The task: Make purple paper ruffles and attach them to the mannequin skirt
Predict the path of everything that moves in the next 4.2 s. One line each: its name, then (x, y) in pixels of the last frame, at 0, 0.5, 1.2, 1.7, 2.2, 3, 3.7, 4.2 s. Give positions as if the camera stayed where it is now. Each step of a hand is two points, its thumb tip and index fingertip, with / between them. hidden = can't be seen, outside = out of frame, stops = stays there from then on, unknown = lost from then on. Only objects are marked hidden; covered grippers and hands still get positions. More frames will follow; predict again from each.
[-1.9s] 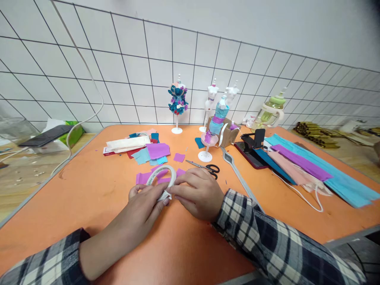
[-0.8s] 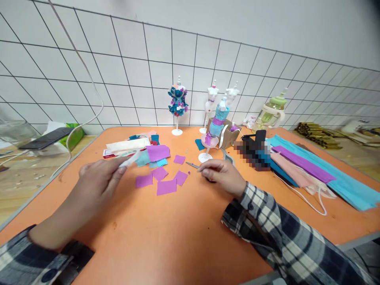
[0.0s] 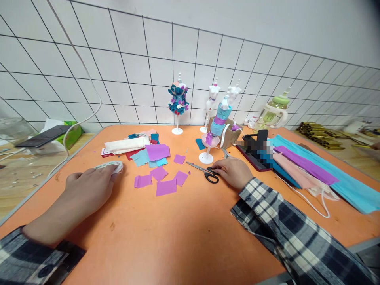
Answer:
larger purple paper piece: (166, 188) (166, 188) (166, 188) (171, 202) (170, 196) (172, 196) (172, 198) (172, 200)
left hand: (118, 170)/(115, 171) (117, 176)/(118, 175) (144, 195)/(163, 188) (156, 206)/(174, 204) (167, 209)/(172, 206) (168, 206)/(169, 209) stops
right hand: (215, 169)/(212, 169) (216, 170)/(213, 172) (212, 169)/(207, 162) (178, 202)/(175, 200) (175, 209)/(174, 206) (173, 206)/(174, 208) (175, 205)/(174, 204) (173, 207)/(174, 203)

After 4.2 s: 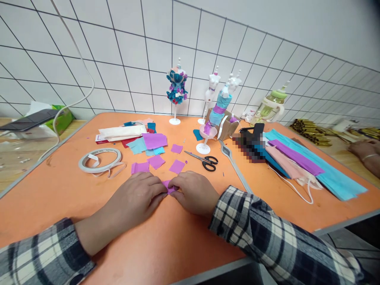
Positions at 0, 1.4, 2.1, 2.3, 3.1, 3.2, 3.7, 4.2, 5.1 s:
larger purple paper piece: (169, 187) (169, 191) (171, 183) (176, 174) (176, 197) (176, 199) (174, 199) (174, 201) (179, 187)
small purple paper square: (177, 148) (177, 148) (177, 148) (177, 148) (177, 148) (177, 148) (177, 148) (182, 175) (178, 177)
left hand: (164, 193)/(167, 195) (166, 192)/(164, 194) (169, 182)/(168, 184) (174, 173)/(172, 176) (174, 185)/(179, 184) (170, 186)/(173, 185) (173, 154)/(173, 145) (177, 182)/(184, 186) (182, 189)/(180, 189)
right hand: (170, 193)/(170, 190) (170, 190)/(172, 194) (173, 183)/(172, 181) (177, 176)/(175, 174) (179, 195)/(178, 192) (180, 197)/(179, 195) (180, 197)/(179, 196) (179, 199)/(180, 200) (181, 186)/(183, 184)

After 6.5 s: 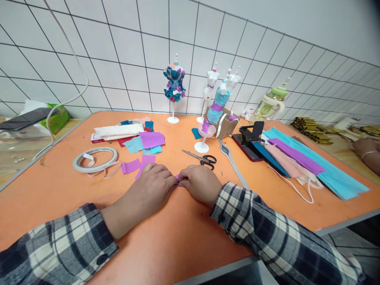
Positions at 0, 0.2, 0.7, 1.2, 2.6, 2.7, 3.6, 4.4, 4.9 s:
black-handled scissors: (201, 158) (201, 158) (201, 158) (201, 158) (201, 158) (201, 158) (202, 164) (180, 173) (181, 174)
larger purple paper piece: (178, 181) (178, 181) (179, 182) (179, 182) (175, 180) (170, 176) (171, 172) (166, 162) (165, 162)
left hand: (174, 183)/(175, 186) (173, 183)/(174, 186) (173, 185)/(175, 186) (173, 182)/(175, 186) (170, 178)/(175, 180) (168, 176)/(171, 177) (168, 173)/(173, 176) (164, 163)/(166, 166) (165, 164)/(166, 171)
right hand: (179, 182)/(179, 183) (179, 183)/(178, 182) (179, 182)/(180, 183) (180, 183)/(181, 180) (181, 177)/(179, 174) (192, 163)/(190, 164) (208, 167)/(207, 166) (180, 195)/(181, 176) (178, 194)/(180, 177)

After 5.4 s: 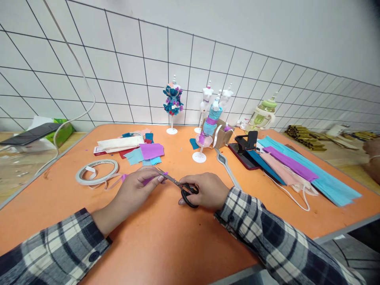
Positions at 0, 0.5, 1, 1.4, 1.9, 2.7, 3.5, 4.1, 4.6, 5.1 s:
black-handled scissors: (180, 186) (180, 185) (180, 187) (193, 169) (195, 175) (193, 175) (191, 171) stops
larger purple paper piece: (164, 176) (164, 175) (165, 177) (164, 177) (172, 189) (173, 192) (173, 183) (176, 186) stops
left hand: (166, 176)/(166, 184) (166, 176)/(166, 184) (165, 178)/(167, 183) (165, 176)/(165, 183) (170, 188)/(173, 192) (171, 190)/(174, 196) (173, 182)/(175, 188) (174, 187)/(178, 195) (176, 185)/(182, 187) (173, 185)/(176, 191)
right hand: (178, 203)/(178, 187) (177, 204)/(178, 188) (177, 205)/(179, 191) (190, 182)/(195, 169) (197, 186)/(197, 170) (202, 173)/(203, 174) (178, 187)/(178, 184) (172, 191)/(177, 185) (175, 184)/(180, 183) (174, 187)/(180, 186)

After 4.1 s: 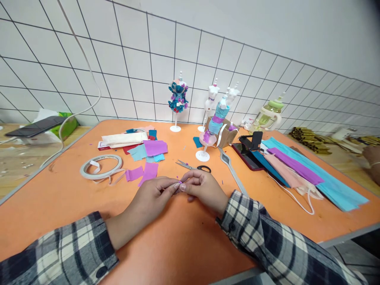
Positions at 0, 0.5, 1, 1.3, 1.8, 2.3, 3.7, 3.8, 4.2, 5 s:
larger purple paper piece: (180, 184) (181, 181) (180, 184) (179, 183) (181, 201) (180, 204) (179, 183) (180, 185) (181, 191) (177, 210)
left hand: (178, 185)/(181, 193) (180, 182)/(185, 185) (177, 182)/(180, 189) (177, 183)/(179, 189) (179, 198)/(180, 208) (178, 205)/(176, 213) (174, 183)/(178, 186) (176, 184)/(178, 189) (181, 189)/(179, 199) (180, 207)/(173, 217)
right hand: (177, 189)/(181, 183) (180, 182)/(184, 181) (178, 184)/(184, 183) (177, 187)/(183, 182) (182, 200)/(180, 183) (183, 200)/(176, 199) (181, 184)/(184, 185) (180, 186)/(185, 186) (178, 193)/(184, 190) (179, 205)/(178, 208)

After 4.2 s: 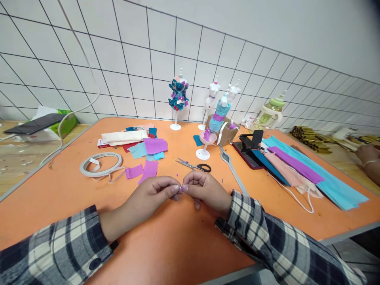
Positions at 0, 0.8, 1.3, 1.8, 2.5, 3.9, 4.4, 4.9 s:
larger purple paper piece: (180, 189) (177, 208) (177, 183) (172, 182) (178, 181) (184, 183) (184, 183) (182, 180)
left hand: (181, 187)/(179, 197) (180, 205)/(173, 215) (175, 178)/(180, 182) (177, 176)/(175, 182) (177, 178)/(173, 165) (180, 186)/(179, 185) stops
right hand: (177, 191)/(184, 188) (179, 203)/(178, 205) (184, 182)/(186, 182) (178, 199)/(178, 178) (182, 183)/(182, 182) (179, 189)/(181, 184) (179, 189)/(180, 180) (178, 185)/(184, 180)

